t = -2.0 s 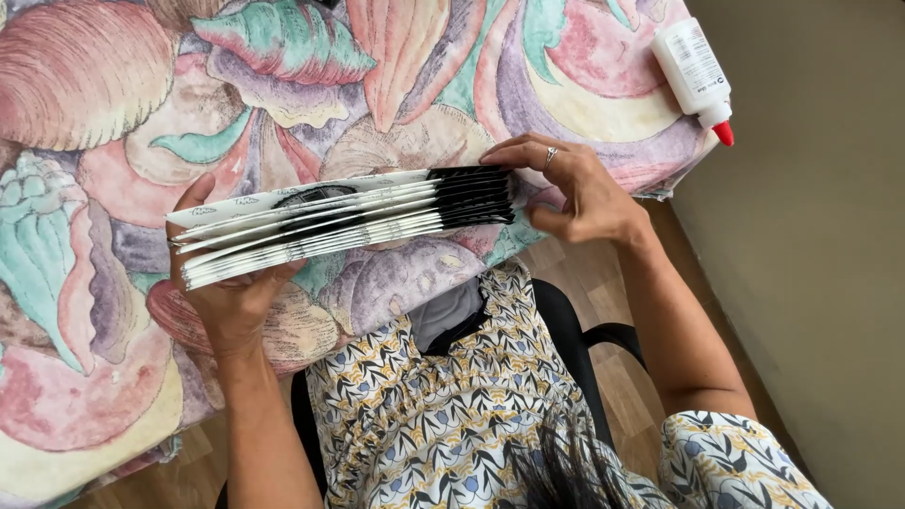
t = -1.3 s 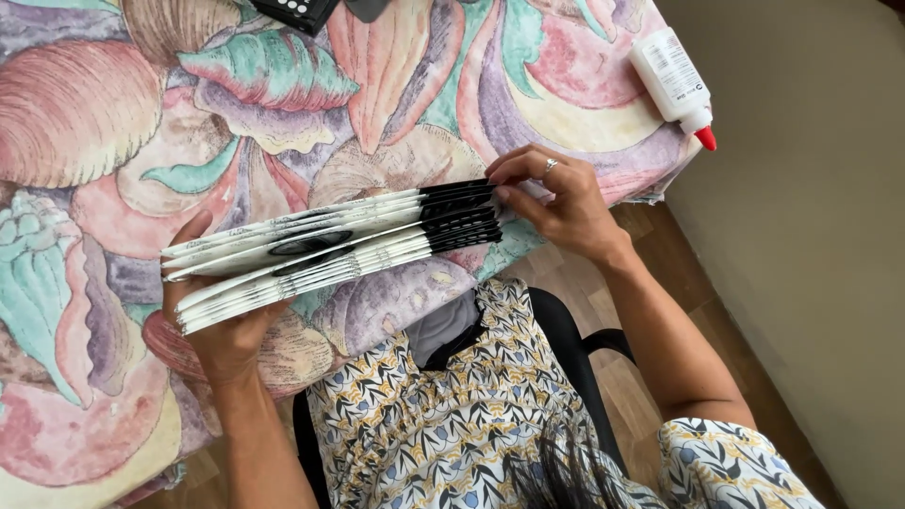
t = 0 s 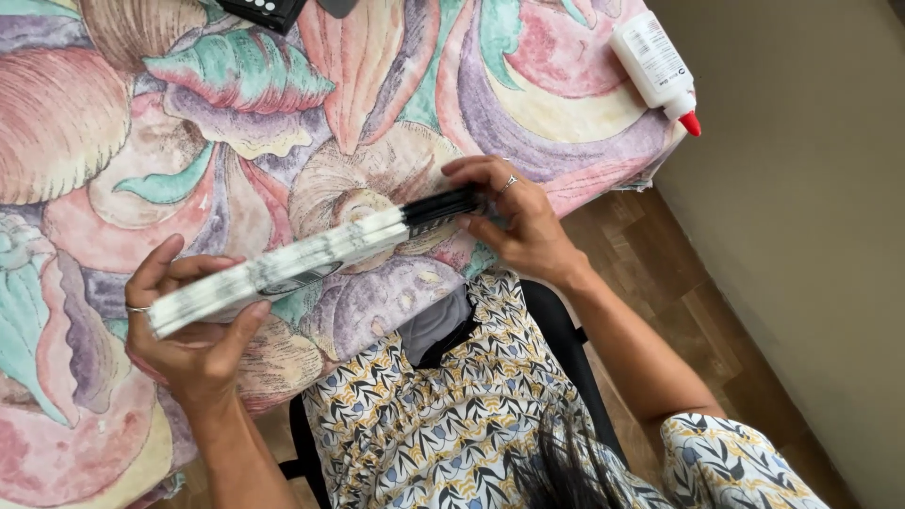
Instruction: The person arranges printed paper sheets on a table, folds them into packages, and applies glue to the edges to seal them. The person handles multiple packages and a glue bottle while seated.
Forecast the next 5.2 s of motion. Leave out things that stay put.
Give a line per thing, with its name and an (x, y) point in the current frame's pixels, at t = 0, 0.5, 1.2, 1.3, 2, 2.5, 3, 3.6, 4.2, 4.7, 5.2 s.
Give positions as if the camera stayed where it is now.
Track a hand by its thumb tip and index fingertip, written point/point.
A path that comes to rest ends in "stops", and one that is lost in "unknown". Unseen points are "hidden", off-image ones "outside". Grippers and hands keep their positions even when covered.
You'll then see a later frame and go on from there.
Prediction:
stack of folded shawarma wrappers: (318, 256) (324, 259) (329, 266) (330, 267) (329, 264) (330, 268) (329, 265) (336, 273) (301, 388) outside outside
left hand: (265, 300)/(174, 239) (272, 289)/(189, 242) (279, 297)/(195, 250) (280, 296)/(196, 250) (273, 293)/(201, 258) (270, 287)/(204, 258) (283, 298)/(209, 254) (284, 299)/(222, 261) (293, 473)/(221, 325) outside (399, 436)/(395, 437)
right hand: (457, 216)/(448, 185) (469, 234)/(461, 162) (488, 191)/(474, 192) (486, 186)/(476, 191) (486, 193)/(473, 196) (469, 258)/(469, 201) (480, 229)/(462, 178) (478, 227)/(478, 218) (483, 350)/(528, 297) outside outside/(385, 472)

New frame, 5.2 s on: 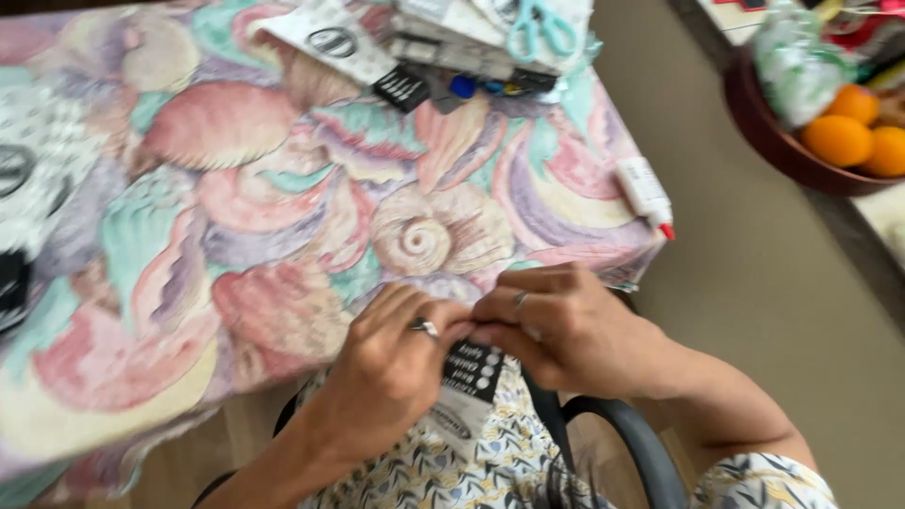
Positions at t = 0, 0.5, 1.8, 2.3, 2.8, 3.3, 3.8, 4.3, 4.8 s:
stack of folded shawarma wrappers: (464, 393) (484, 369) (406, 255) (399, 247) (398, 258) (398, 262) (398, 276) (437, 323) (365, 334)
left hand: (466, 328)/(468, 320) (474, 323)/(474, 312) (324, 284)/(308, 253) (338, 267)/(316, 232) (329, 278)/(299, 244) (333, 282)/(297, 247) (350, 291)/(321, 256) (368, 327)/(320, 226) (506, 347)/(470, 363)
right hand: (471, 332)/(466, 324) (493, 323)/(497, 316) (502, 244)/(498, 231) (483, 254)/(493, 210) (533, 250)/(543, 223) (500, 253)/(508, 217) (496, 271)/(498, 243) (565, 300)/(599, 214) (483, 373)/(517, 301)

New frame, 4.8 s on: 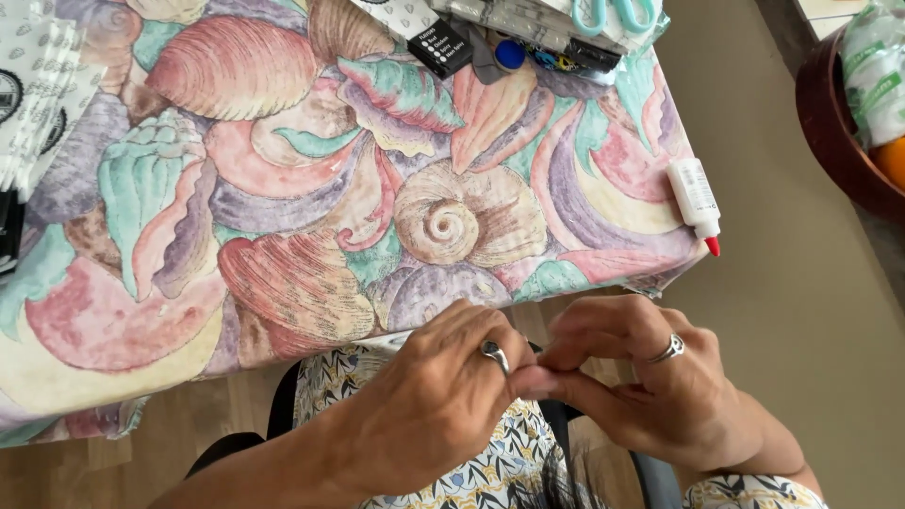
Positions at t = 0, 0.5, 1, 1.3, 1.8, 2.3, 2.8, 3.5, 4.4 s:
stack of folded shawarma wrappers: (396, 344) (495, 340) (426, 287) (427, 275) (373, 214) (379, 224) (387, 187) outside hidden
loose pile of shawarma wrappers: (21, 127) (21, 127) (21, 127) (21, 127) (21, 127) (21, 127) outside outside (249, 177)
left hand: (557, 380)/(512, 390) (512, 331)/(494, 327) (436, 295)/(433, 299) (468, 360)/(436, 221) (331, 249)/(285, 195) (365, 251)/(338, 200) (254, 204)/(220, 169) (47, 212)/outside (464, 385)/(467, 364)
right hand: (521, 398)/(576, 329) (510, 333)/(511, 317) (523, 282)/(494, 247) (495, 272)/(483, 214) (503, 232)/(503, 216) (482, 244)/(493, 203) (511, 180)/(524, 162) (442, 28)/(452, 21) (470, 358)/(462, 351)

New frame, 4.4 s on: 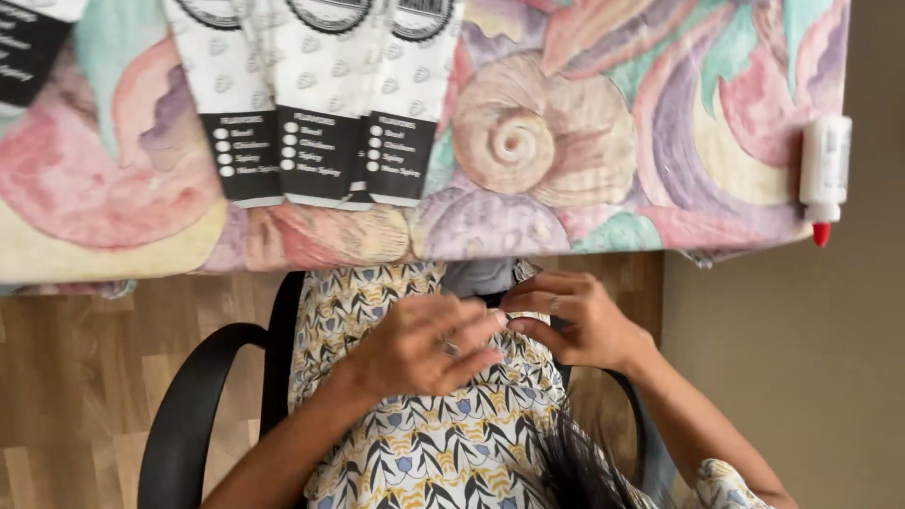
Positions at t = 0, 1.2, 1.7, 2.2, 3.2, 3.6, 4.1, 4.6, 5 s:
black and white shawarma wrapper: (414, 68) (415, 38) (484, 71) (503, 91) (503, 129) (600, 122) (759, 106) stops
black and white shawarma wrapper: (328, 59) (328, 59) (328, 59) (328, 59) (328, 59) (326, 52) (497, 106) (518, 100) (537, 97)
left hand: (497, 355)/(505, 333) (471, 323)/(472, 292) (488, 257)/(479, 226) (491, 257)/(488, 245) (481, 240)/(496, 224) (362, 178)/(371, 96) (539, 220)/(552, 164) (461, 253)/(465, 237) (508, 257)/(507, 241)
right hand: (507, 323)/(499, 313) (406, 210)/(398, 179) (505, 247)/(505, 226) (509, 253)/(507, 248) (547, 239)/(525, 233) (574, 230)/(573, 213) (609, 220)/(596, 201) (481, 282)/(485, 246) (526, 258)/(535, 245)

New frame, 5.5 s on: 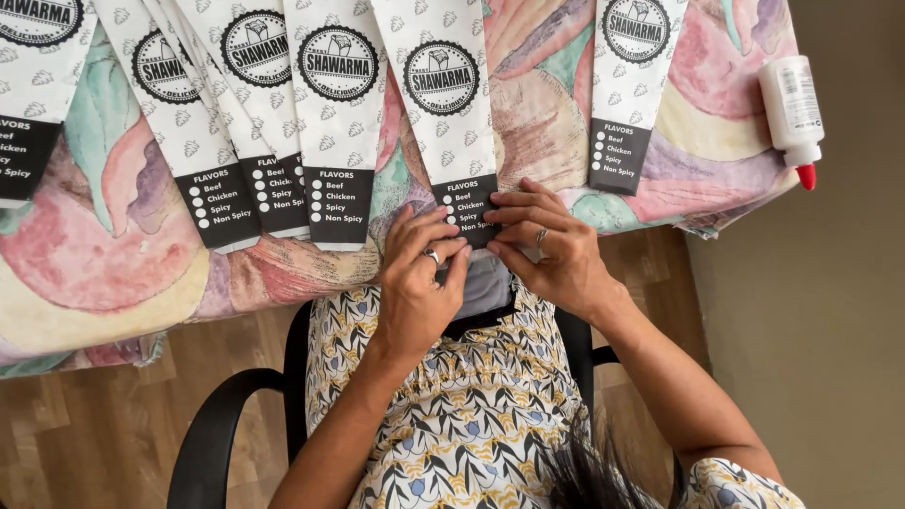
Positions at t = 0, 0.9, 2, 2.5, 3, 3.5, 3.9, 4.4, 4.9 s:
black and white shawarma wrapper: (632, 54) (659, 60) (668, 88) (686, 65) stops
black and white shawarma wrapper: (447, 105) (519, 87) (603, 80) (603, 80) (603, 80) (603, 80) (603, 80) (612, 77) (626, 76)
black and white shawarma wrapper: (339, 92) (339, 92) (327, 107) (467, 138) (499, 118) (492, 97) (488, 100) (504, 95) (552, 86)
black and white shawarma wrapper: (264, 78) (264, 78) (264, 78) (338, 96) (264, 115) stops
left hand: (466, 248)/(461, 245) (520, 233)/(540, 199) (321, 165)/(319, 101) (443, 198)/(428, 146) (504, 284)/(501, 255) (503, 251)/(500, 240) (496, 235)/(496, 232) (509, 232)/(530, 203) (566, 221)/(582, 193)
right hand: (483, 241)/(495, 242) (624, 199)/(624, 176) (690, 200)/(684, 161) (493, 238)/(486, 213) (505, 281)/(511, 254) (522, 245)/(524, 238) (517, 234)/(530, 230) (624, 205)/(624, 186) (637, 204)/(638, 182)

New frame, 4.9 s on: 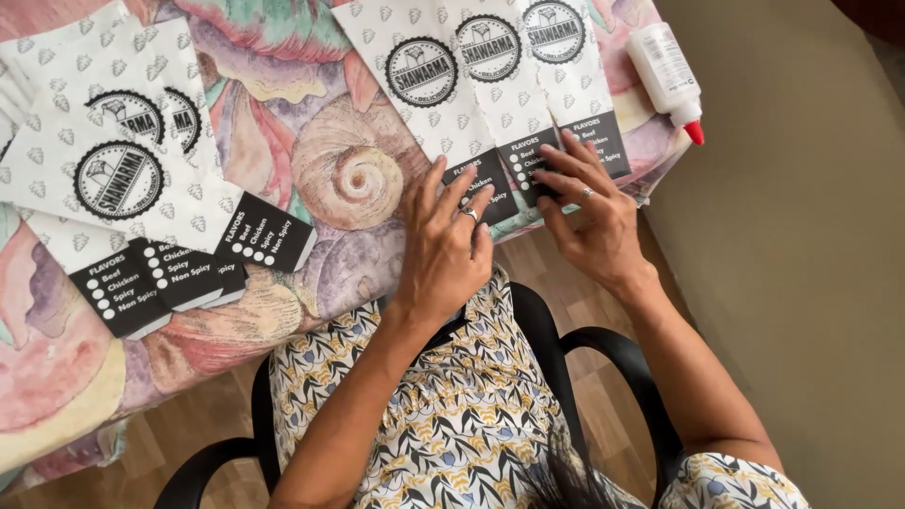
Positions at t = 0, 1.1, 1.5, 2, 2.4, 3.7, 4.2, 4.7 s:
black and white shawarma wrapper: (433, 99) (406, 91) (406, 91) (406, 91) (423, 93) (409, 95) stops
black and white shawarma wrapper: (144, 191) (285, 136) (295, 137) (309, 139) (355, 123) stops
black and white shawarma wrapper: (124, 113) (124, 113) (124, 113) (124, 113) (124, 113) (271, 147) (276, 155) (277, 154)
left hand: (479, 225)/(487, 195) (386, 281)/(370, 261) (371, 268)/(369, 266) (372, 272)/(371, 243) (412, 256)/(418, 227) (350, 289)/(344, 270) (348, 284)/(346, 279) (341, 283)/(340, 267)
right hand: (539, 194)/(532, 174) (374, 274)/(369, 256) (376, 258)/(381, 256) (415, 235)/(400, 240) (467, 215)/(461, 197) (360, 286)/(353, 263) (355, 274)/(362, 275) (348, 275)/(338, 274)

